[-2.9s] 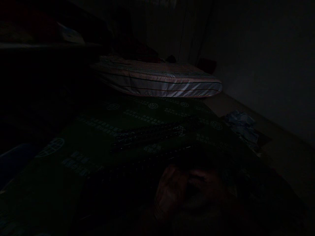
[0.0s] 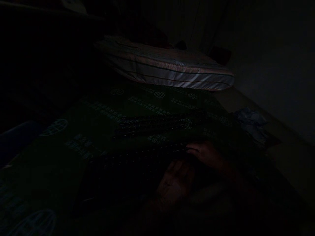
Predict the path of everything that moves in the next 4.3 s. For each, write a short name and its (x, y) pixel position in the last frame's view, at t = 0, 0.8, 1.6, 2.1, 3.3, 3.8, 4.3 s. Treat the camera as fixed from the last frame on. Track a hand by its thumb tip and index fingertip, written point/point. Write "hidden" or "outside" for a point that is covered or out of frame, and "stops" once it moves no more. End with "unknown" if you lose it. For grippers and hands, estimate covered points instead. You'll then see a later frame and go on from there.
left hand: (190, 176)/(195, 172) (190, 175)/(193, 170) (190, 174)/(194, 170) (190, 174)/(193, 170) (190, 172)/(192, 163) (190, 177)/(191, 161) (188, 170)/(192, 156)
right hand: (189, 151)/(184, 150) (189, 151)/(185, 150) (189, 157)/(186, 148) (188, 157)/(187, 148) (202, 155)/(196, 150) (203, 155)/(197, 151) (203, 151)/(196, 147)

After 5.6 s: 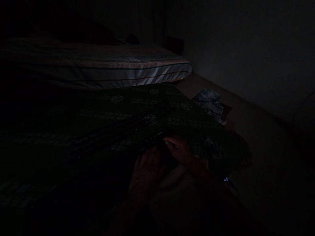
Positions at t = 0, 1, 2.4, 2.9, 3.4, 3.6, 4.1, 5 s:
black keycap: hidden hidden (152, 106) (152, 108) (148, 107) (152, 122) (158, 143) (157, 143)
right hand: (167, 142)/(161, 141) (167, 144)/(161, 143) (155, 108)/(152, 109) (155, 110)/(152, 110) (150, 110)/(149, 110) (154, 124)/(151, 125) (159, 144)/(158, 146) (159, 145)/(160, 147)

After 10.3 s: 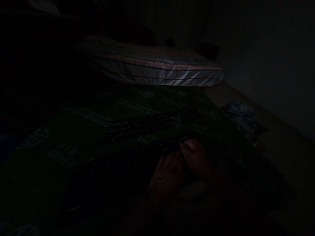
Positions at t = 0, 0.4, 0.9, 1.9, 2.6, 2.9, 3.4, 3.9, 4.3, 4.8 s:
left hand: (184, 170)/(183, 156) (184, 171)/(183, 156) (184, 172)/(183, 156) (183, 174)/(182, 158) (186, 178)/(183, 160) (186, 178)/(183, 160) (186, 177)/(183, 160) (186, 178)/(183, 160) (185, 177)/(183, 160) (183, 174)/(182, 158)
right hand: (183, 150)/(179, 145) (184, 150)/(180, 144) (183, 150)/(179, 146) (203, 140)/(199, 138) (200, 142)/(197, 140) stops

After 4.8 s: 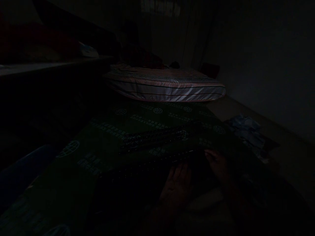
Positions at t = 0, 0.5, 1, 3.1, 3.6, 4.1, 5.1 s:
black keycap: hidden hidden hidden (187, 121) (184, 118) (197, 142) (195, 181)
right hand: (206, 153)/(203, 152) (206, 153)/(203, 152) (205, 152)/(202, 152) (189, 123)/(187, 124) (185, 118)/(184, 120) (198, 142)/(195, 142) (200, 187)/(193, 184)

